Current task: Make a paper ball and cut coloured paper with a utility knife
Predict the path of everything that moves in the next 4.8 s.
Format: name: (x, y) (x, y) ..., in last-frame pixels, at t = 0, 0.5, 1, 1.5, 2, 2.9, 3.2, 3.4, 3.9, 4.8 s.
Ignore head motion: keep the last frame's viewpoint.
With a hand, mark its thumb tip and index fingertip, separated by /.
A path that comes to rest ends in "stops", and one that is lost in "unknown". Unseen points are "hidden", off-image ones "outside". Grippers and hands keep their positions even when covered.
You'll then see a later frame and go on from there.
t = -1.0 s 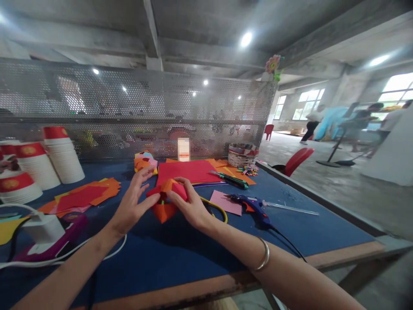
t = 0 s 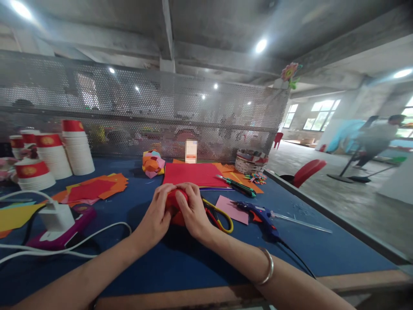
left hand: (167, 205)/(177, 189) (166, 204)/(173, 187) (166, 202)/(170, 187) (167, 200)/(170, 187) (166, 203)/(171, 186) (169, 202)/(172, 187) (170, 203)/(173, 187) (171, 204)/(173, 187) (171, 195)/(164, 176) (184, 216)/(176, 180)
right hand: (178, 193)/(174, 189) (181, 193)/(177, 192) (183, 192)/(179, 192) (184, 192)/(179, 191) (180, 194)/(174, 189) (183, 191)/(177, 193) (184, 191)/(178, 193) (183, 191)/(178, 192) (182, 191)/(178, 191) (190, 183)/(185, 178)

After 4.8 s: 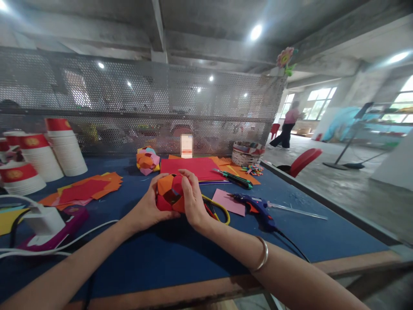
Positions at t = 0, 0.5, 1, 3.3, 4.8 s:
left hand: (179, 212)/(169, 176) (183, 210)/(167, 178) (177, 203)/(164, 173) (168, 186)/(159, 168) (160, 181)/(171, 184)
right hand: (184, 178)/(178, 173) (183, 178)/(177, 178) (187, 171)/(171, 177) (172, 183)/(178, 167) (161, 200)/(164, 170)

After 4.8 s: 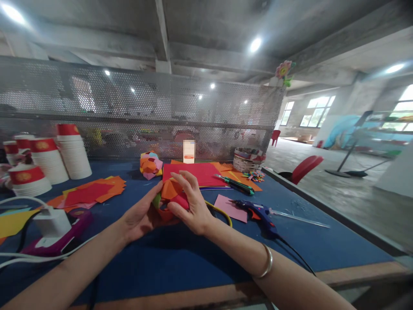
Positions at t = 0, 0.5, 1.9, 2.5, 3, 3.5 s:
red, orange and green paper ball: (170, 201) (170, 202) (168, 191) (175, 201) (175, 197) (168, 192)
left hand: (164, 185)/(175, 188) (164, 187)/(174, 189) (168, 185)/(161, 174) (174, 193)/(170, 179) (173, 193)/(167, 177) (173, 204)/(162, 177)

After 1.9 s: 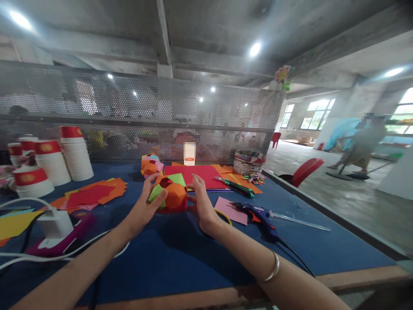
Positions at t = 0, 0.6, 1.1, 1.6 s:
red, orange and green paper ball: (169, 193) (176, 203) (176, 199) (169, 193)
left hand: (169, 187)/(162, 176) (175, 195)/(170, 181) (174, 195)/(168, 179) (173, 206)/(163, 179)

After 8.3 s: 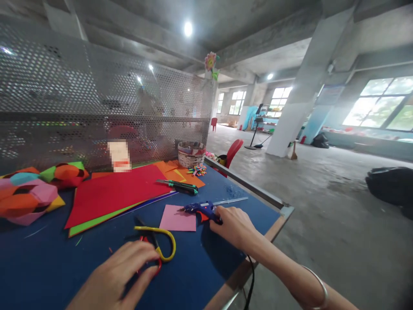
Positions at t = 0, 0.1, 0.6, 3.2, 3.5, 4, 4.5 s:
blue hot glue gun: (206, 210) (210, 207) (219, 199) hidden (214, 202) stops
left hand: (165, 261)/(170, 253) (181, 259)/(184, 242) (163, 268)/(171, 272) unknown
right hand: (214, 221)/(217, 223) (216, 217)/(220, 220) (220, 205)/(224, 203) (155, 206)/(147, 214) (77, 280)/(67, 286) outside/(67, 309) outside

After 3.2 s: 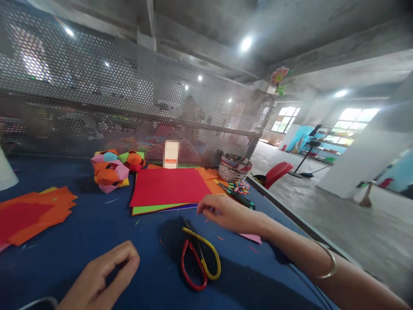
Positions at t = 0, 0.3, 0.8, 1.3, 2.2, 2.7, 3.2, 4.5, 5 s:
scissors with red and yellow handles: (197, 253) (197, 253) (197, 253) (197, 253) (197, 253) (197, 253) (197, 253) (193, 251) (206, 251)
right hand: (206, 213)/(198, 218) (154, 261)/(144, 262) (133, 300)/(150, 287) (147, 297)/(157, 301) (150, 270)/(151, 279) (146, 274)/(146, 289) (166, 266)/(160, 282) (192, 262)/(190, 242) (218, 263)/(206, 243)

